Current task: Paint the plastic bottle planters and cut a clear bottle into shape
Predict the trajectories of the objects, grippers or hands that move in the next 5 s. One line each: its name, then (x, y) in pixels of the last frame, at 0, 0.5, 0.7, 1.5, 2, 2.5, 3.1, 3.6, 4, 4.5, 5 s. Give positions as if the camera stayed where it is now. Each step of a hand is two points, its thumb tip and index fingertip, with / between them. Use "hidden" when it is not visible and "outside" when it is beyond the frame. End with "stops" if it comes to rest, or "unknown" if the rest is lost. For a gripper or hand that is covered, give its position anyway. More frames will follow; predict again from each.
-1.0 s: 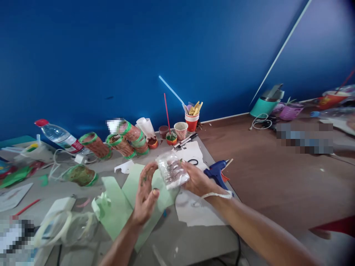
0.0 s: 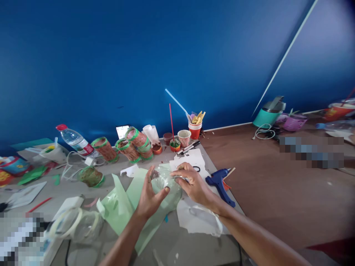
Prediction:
clear cut plastic bottle section: (165, 180) (160, 180) (164, 180) (159, 178) (159, 178) (161, 178) (160, 178) (157, 177) (155, 176) (146, 174) (149, 175)
black-handled scissors: (194, 171) (194, 171) (194, 171) (194, 171) (185, 177) (187, 175) (189, 164) (183, 161) (183, 173) (177, 181) (178, 180)
left hand: (167, 185)/(153, 165) (163, 181)/(150, 165) (167, 185)/(152, 166) (163, 183)/(147, 165) (163, 182)/(148, 165) (165, 183)/(151, 166) (163, 182)/(149, 166) (159, 181)/(146, 165) (157, 179)/(147, 164) (154, 178)/(150, 166) (156, 179)/(150, 166)
right hand: (177, 178)/(169, 176) (181, 175)/(176, 171) (178, 178)/(168, 169) (181, 177)/(179, 175) (191, 184)/(188, 174) (194, 181)/(192, 176) (190, 167)/(185, 163) (186, 167)/(179, 163) (195, 175)/(179, 181) (183, 181)/(176, 192) (182, 179)/(177, 190)

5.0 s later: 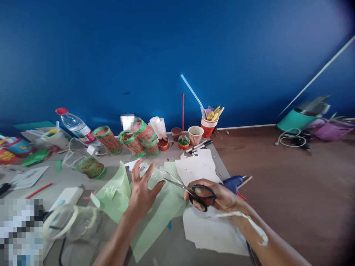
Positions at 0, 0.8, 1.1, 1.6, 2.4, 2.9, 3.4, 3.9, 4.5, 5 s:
clear cut plastic bottle section: (153, 174) (152, 175) (153, 174) (160, 182) (174, 184) (169, 181) (151, 172) stops
black-handled scissors: (190, 191) (190, 191) (189, 191) (187, 191) (195, 170) (193, 173) (190, 191) stops
left hand: (161, 180)/(155, 164) (160, 180)/(155, 165) (160, 181)/(156, 165) (167, 186)/(162, 168) (165, 191)/(161, 166) (169, 186)/(156, 167) (158, 179)/(153, 165) (156, 178)/(155, 165) stops
right hand: (195, 190)/(186, 199) (194, 190)/(187, 201) (194, 190)/(188, 201) (194, 191)/(185, 199) (186, 184)/(186, 169) (194, 185)/(185, 176) (197, 193)/(187, 200) (197, 191)/(190, 200) stops

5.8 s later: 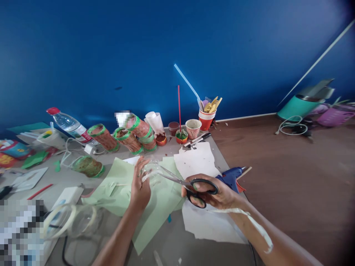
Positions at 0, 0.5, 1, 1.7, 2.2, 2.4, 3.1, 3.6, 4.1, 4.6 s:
clear cut plastic bottle section: (152, 170) (151, 168) (151, 168) (151, 170) (154, 172) (153, 170) (173, 191) (175, 187) (182, 175) (173, 180)
black-handled scissors: (188, 185) (187, 188) (187, 188) (186, 188) (182, 189) (180, 187) (191, 170) (195, 164) (202, 162) (208, 158)
left hand: (149, 175)/(149, 163) (148, 172)/(146, 158) (148, 172)/(145, 158) (147, 173)/(145, 158) (148, 173)/(145, 161) (150, 172)/(146, 161) (170, 181)/(170, 169) (167, 182)/(167, 166) (168, 180)/(170, 178) (161, 173)/(162, 173)
right hand: (195, 186)/(187, 196) (193, 188)/(186, 198) (193, 188)/(187, 199) (192, 189)/(187, 199) (185, 193)/(179, 198) (181, 186)/(178, 192) (185, 180)/(181, 167) (189, 174)/(187, 165) (190, 165)/(192, 157) (197, 162)/(195, 156)

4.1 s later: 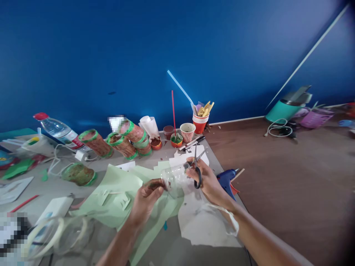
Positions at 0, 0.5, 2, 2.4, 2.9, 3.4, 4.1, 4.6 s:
clear cut plastic bottle section: (177, 180) (169, 185) (161, 192) (161, 192) (161, 192) (161, 193) (157, 195) (162, 189)
black-handled scissors: (196, 166) (202, 162) (174, 198) (176, 198) (178, 197) (178, 196) (176, 198) (177, 193)
left hand: (163, 186)/(165, 183) (156, 179)/(157, 179) (148, 175)/(150, 181) (146, 175)/(150, 177) (146, 177)/(150, 178) (144, 178)/(150, 181) (142, 173)/(151, 174) (150, 178)/(148, 169)
right hand: (185, 169)/(186, 161) (192, 167)/(189, 160) (174, 207)/(170, 212) (177, 199)/(173, 211) (178, 195)/(174, 211) (177, 195)/(176, 209) (175, 198)/(174, 210) (177, 194)/(176, 206)

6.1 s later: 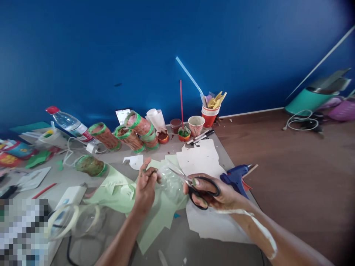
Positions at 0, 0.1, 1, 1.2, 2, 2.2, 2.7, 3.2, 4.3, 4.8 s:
clear cut plastic bottle section: (172, 184) (171, 183) (175, 182) (179, 177) (175, 183) (171, 187) (171, 185) (171, 185) (170, 186) (170, 188)
black-handled scissors: (191, 183) (188, 183) (190, 177) (192, 184) (189, 180) (191, 187) (188, 191) (189, 188) stops
left hand: (157, 171)/(151, 159) (156, 172)/(153, 161) (160, 177)/(159, 166) (154, 176)/(163, 169) (161, 174)/(161, 173) (157, 172)/(157, 172) (157, 172)/(157, 182) (157, 173)/(159, 179) (155, 170)/(157, 173) (155, 173)/(159, 176)
right hand: (194, 181)/(187, 192) (193, 184)/(186, 194) (181, 187)/(180, 174) (180, 190)/(185, 167) (185, 193)/(182, 186) (191, 197)/(186, 200) (189, 200)/(189, 206) (189, 193)/(187, 203) (189, 189)/(189, 202) (190, 190)/(191, 203)

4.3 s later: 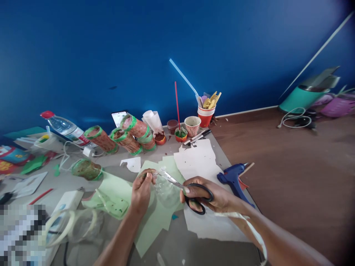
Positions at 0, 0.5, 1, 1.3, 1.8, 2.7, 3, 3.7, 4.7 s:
clear cut plastic bottle section: (167, 188) (167, 189) (167, 189) (167, 189) (171, 191) (166, 188) (167, 188) (168, 189) (170, 196)
black-handled scissors: (184, 188) (185, 189) (182, 191) (182, 191) (185, 186) (180, 190) (180, 191) (179, 192) (196, 162)
left hand: (152, 172)/(154, 175) (152, 174)/(156, 177) (151, 174)/(154, 178) (152, 173)/(155, 179) (157, 174)/(161, 179) (151, 174)/(153, 185) (151, 174)/(153, 184) (152, 174)/(155, 184) (156, 175)/(159, 178)
right hand: (184, 190)/(186, 203) (185, 191)/(187, 204) (179, 197)/(188, 208) (177, 198)/(188, 207) (185, 188)/(184, 199) (177, 196)/(183, 204) (177, 197)/(187, 207) (175, 199)/(187, 205) (196, 175)/(197, 155)

